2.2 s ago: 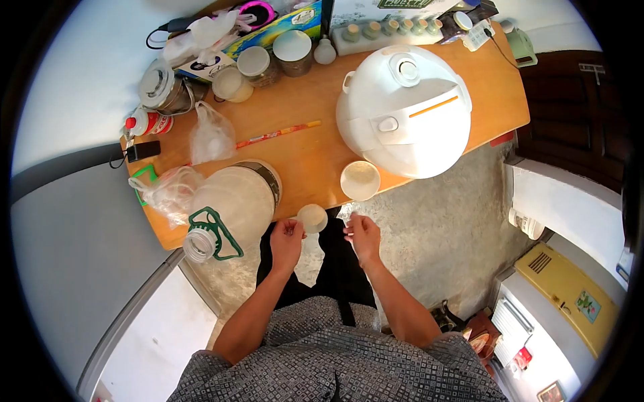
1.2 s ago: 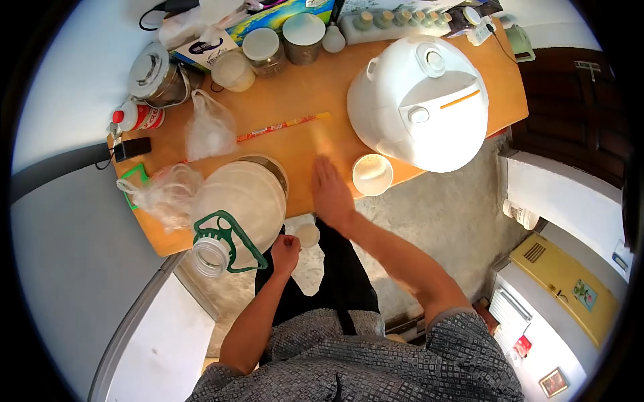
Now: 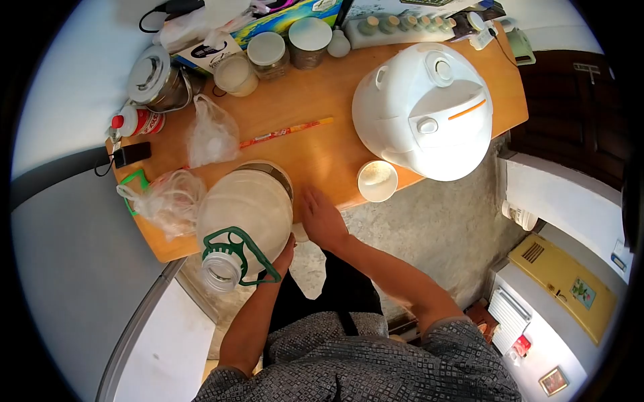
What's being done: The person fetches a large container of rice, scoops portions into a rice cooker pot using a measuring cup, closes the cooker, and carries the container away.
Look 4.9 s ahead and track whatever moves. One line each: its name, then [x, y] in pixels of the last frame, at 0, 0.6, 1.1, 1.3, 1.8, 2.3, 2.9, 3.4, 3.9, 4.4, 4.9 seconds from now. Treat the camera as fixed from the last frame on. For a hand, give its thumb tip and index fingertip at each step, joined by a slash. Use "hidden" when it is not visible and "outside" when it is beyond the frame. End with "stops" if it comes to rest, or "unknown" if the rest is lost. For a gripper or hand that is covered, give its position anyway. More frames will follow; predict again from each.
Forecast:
clear plastic measuring cup: [300, 233] [301, 249] [281, 316] [269, 355] [238, 331] [224, 341] [216, 342] [210, 338] [211, 335] [207, 334] [204, 337]
left hand: [291, 233]/[291, 238] [291, 253]/[289, 255] [261, 308]/[257, 302] [245, 340]/[245, 332] [213, 323]/[223, 306] unknown
right hand: [307, 213]/[306, 195] [310, 263]/[304, 253] [280, 334]/[286, 296] [263, 367]/[273, 344] [231, 340]/[245, 309] [226, 341]/[234, 309] [224, 340]/[222, 311] [223, 338]/[217, 311] [222, 337]/[221, 305] [217, 338]/[220, 302] [212, 339]/[215, 300]

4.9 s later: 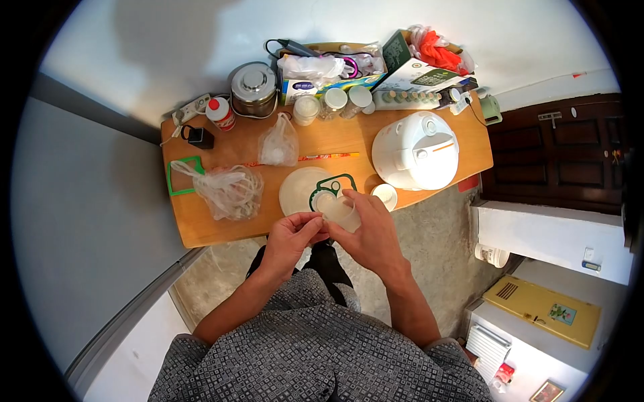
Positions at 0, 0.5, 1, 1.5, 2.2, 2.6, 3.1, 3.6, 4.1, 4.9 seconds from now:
clear plastic measuring cup: [339, 212] [337, 210] [335, 208] [334, 206] [376, 237] [362, 215] [353, 194] stops
small white bowl: [385, 196] [385, 196] [385, 196] [385, 196] [385, 196] [385, 196] [385, 196] [379, 198] [371, 202] [369, 198]
right hand: [333, 224]/[350, 192] [331, 221]/[348, 190] [328, 217]/[345, 187] [326, 215]/[344, 192] [359, 253]/[382, 222] [353, 222]/[369, 209] [370, 219]/[376, 215] [384, 209]/[383, 206] [375, 209]/[380, 202] [365, 204]/[378, 199]

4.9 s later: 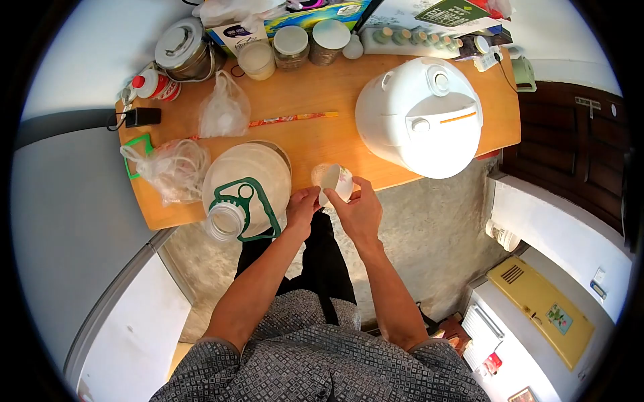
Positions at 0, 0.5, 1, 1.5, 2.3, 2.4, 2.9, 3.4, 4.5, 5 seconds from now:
clear plastic measuring cup: [320, 175] [320, 174] [319, 175] [319, 176] [320, 176] [319, 175] [315, 189] [311, 229] [212, 317] [191, 308]
small white bowl: [336, 185] [336, 182] [336, 183] [334, 187] [336, 190] [335, 190] [353, 176] [337, 168] stops
left hand: [317, 187]/[320, 190] [316, 187]/[318, 190] [316, 187]/[318, 190] [316, 186]/[318, 190] [316, 188]/[317, 192] [315, 188]/[316, 192] [309, 197]/[308, 202] [301, 238]/[298, 243] [209, 286]/[226, 281] [206, 280]/[223, 271]
right hand: [329, 194]/[354, 183] [328, 191]/[355, 180] [330, 190]/[357, 181] [331, 192]/[357, 184] [339, 194]/[362, 188] [340, 194]/[361, 188] [369, 185]/[370, 178] [356, 189]/[359, 182] [232, 298]/[256, 254] [223, 284]/[241, 246]

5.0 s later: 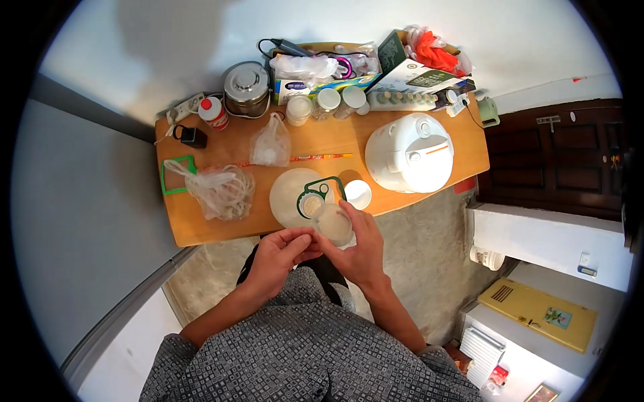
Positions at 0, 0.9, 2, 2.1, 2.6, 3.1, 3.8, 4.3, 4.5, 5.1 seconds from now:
clear plastic measuring cup: [332, 224] [332, 220] [327, 215] [328, 215] [326, 214] [324, 212] [326, 214] [337, 219] [340, 217] [423, 66]
right hand: [322, 236]/[344, 203] [320, 230]/[340, 195] [317, 225]/[332, 193] [317, 225]/[333, 193] [315, 225]/[331, 190] [312, 223]/[329, 188] [312, 226]/[331, 187] [328, 240]/[347, 192] [332, 238]/[353, 191] [419, 65]/[439, 61]

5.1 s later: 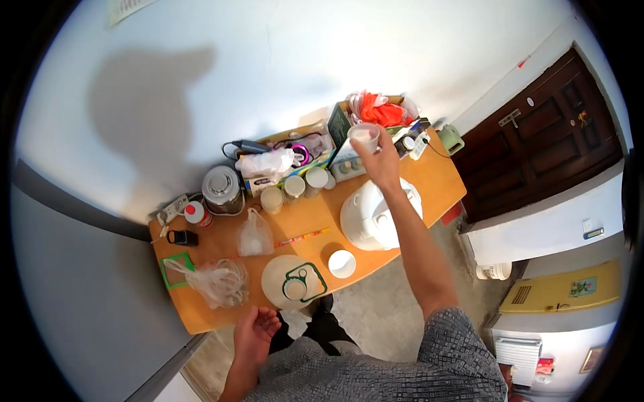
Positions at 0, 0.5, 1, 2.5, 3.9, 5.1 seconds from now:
clear plastic measuring cup: [363, 138] [360, 118] stops
white rice cooker lid: [383, 215] [383, 215] [391, 209] [427, 183] [434, 181] [443, 175]
left hand: [251, 309]/[263, 312] [259, 321]/[270, 323] [309, 308]/[322, 314] [388, 193]/[389, 196] [409, 184]/[404, 187] [366, 283]/[374, 283]
right hand: [356, 144]/[375, 129] [368, 130]/[383, 119] [389, 214]/[396, 206] [448, 163]/[438, 168] [456, 161]/[442, 163] [407, 216]/[406, 212]

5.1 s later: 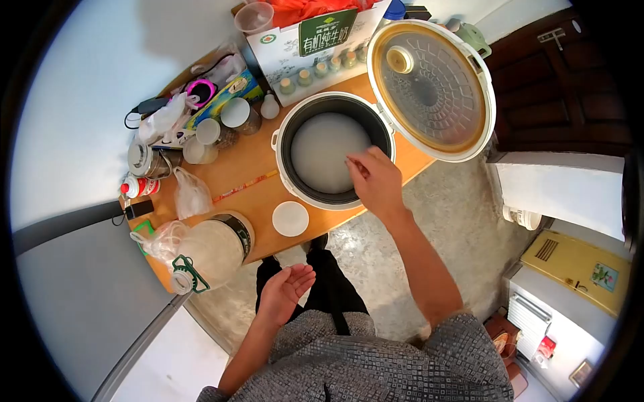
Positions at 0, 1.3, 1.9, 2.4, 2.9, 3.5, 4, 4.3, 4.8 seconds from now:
white rice cooker lid: [432, 90] [432, 90] [432, 90] [432, 88] [331, 152] stops
small translucent plastic bag: [191, 195] [191, 195] [191, 195] [191, 195] [191, 195] [191, 195] [195, 190] [203, 184] [174, 196]
left hand: [286, 268]/[301, 267] [257, 276]/[269, 272] [261, 272]/[273, 269] [275, 273]/[284, 273] [243, 292]/[250, 290] [170, 255]/[166, 251] [195, 202]/[186, 200] [202, 195]/[198, 190] [173, 206]/[174, 201]
right hand: [356, 165]/[354, 158] [353, 154]/[358, 155] [449, 231]/[454, 223] [473, 88]/[454, 82] [319, 143]/[335, 147] [309, 148]/[314, 145] [270, 286]/[267, 276] [239, 294]/[238, 285] [230, 264]/[230, 259]

